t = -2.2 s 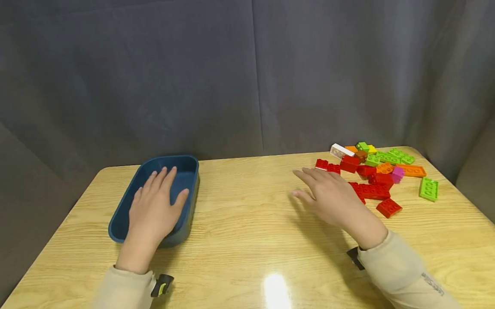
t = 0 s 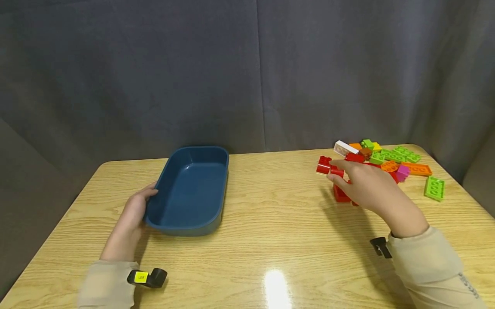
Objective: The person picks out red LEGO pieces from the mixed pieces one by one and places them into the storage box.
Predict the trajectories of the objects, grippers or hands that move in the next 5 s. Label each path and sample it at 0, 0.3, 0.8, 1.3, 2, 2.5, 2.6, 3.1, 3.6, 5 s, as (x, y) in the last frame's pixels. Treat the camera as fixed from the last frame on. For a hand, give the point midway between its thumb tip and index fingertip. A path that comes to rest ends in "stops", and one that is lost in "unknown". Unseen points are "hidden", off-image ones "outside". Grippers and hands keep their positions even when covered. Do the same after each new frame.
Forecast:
blue plastic storage box: (191, 191) (204, 191) (223, 192) (234, 191) (250, 190) (251, 190) (250, 190) (257, 189) stops
red curved LEGO brick: (342, 193) (342, 193) (342, 193) (342, 193) (342, 190) (342, 190) (342, 190) (341, 188) (334, 182) (291, 193)
left hand: (165, 183) (176, 183) (195, 184) (206, 185) (220, 187) (219, 187) (219, 187) (225, 189) stops
right hand: (326, 171) (331, 171) (336, 176) (332, 183) (330, 190) (332, 191) (332, 191) (331, 190) (325, 182) (282, 190)

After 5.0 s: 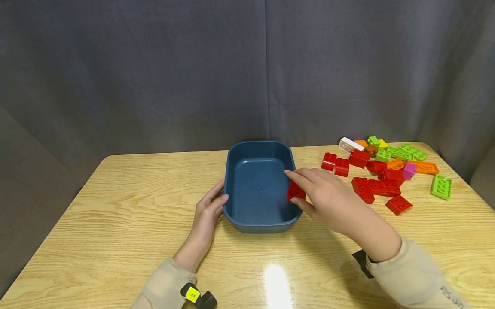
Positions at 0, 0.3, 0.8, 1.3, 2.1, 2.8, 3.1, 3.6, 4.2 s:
red curved LEGO brick: (296, 190) (289, 198) (284, 206) (280, 207) (273, 208) stops
right hand: (287, 186) (281, 194) (277, 202) unknown

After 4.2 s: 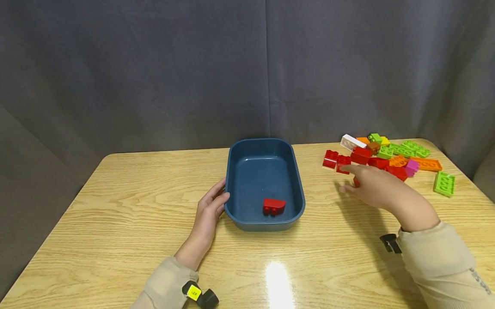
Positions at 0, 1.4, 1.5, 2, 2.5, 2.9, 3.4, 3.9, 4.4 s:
red 2x4 LEGO brick: (357, 182) (361, 186) (361, 186) (361, 185) (356, 183) (351, 182) (342, 179) (333, 177) (324, 173)
right hand: (335, 179) (349, 187) (348, 187) (346, 187) (340, 185) (336, 182) (329, 180) (321, 177) (313, 172)

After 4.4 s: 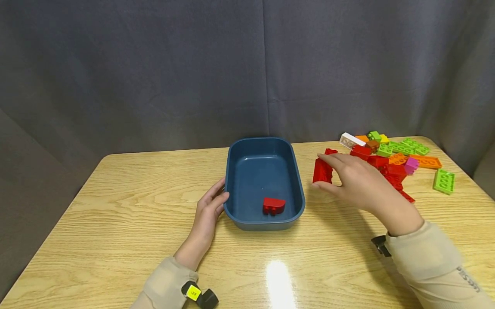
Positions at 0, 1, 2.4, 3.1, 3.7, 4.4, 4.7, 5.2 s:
red 2x4 LEGO brick: (323, 172) (300, 181) (294, 191) (285, 199) stops
right hand: (312, 171) (292, 180) (283, 190) (288, 184) (309, 174) (324, 173) (329, 175) (338, 173)

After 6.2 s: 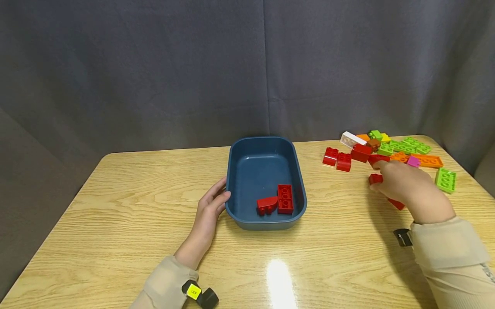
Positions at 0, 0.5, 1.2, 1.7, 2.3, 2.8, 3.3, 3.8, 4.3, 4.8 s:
red 2x4 LEGO brick: (377, 179) (377, 181) (376, 181) (375, 179) (371, 173) (361, 168) (350, 161) (345, 159) (334, 159) (319, 165)
right hand: (363, 177) (367, 181) (369, 183) (366, 181) (364, 177) (357, 170) (345, 163) (335, 153) (325, 156) (311, 163)

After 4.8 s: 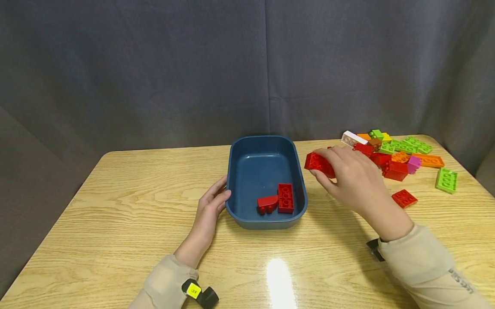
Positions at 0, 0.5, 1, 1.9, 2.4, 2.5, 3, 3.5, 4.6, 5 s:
red 2x4 LEGO brick: (320, 165) (309, 168) (295, 176) (281, 193) (282, 195) (283, 195) (283, 196) (281, 202) stops
right hand: (312, 163) (302, 168) (292, 176) (278, 190) (278, 193) (278, 194) (278, 194) (284, 189) (303, 181) (322, 185)

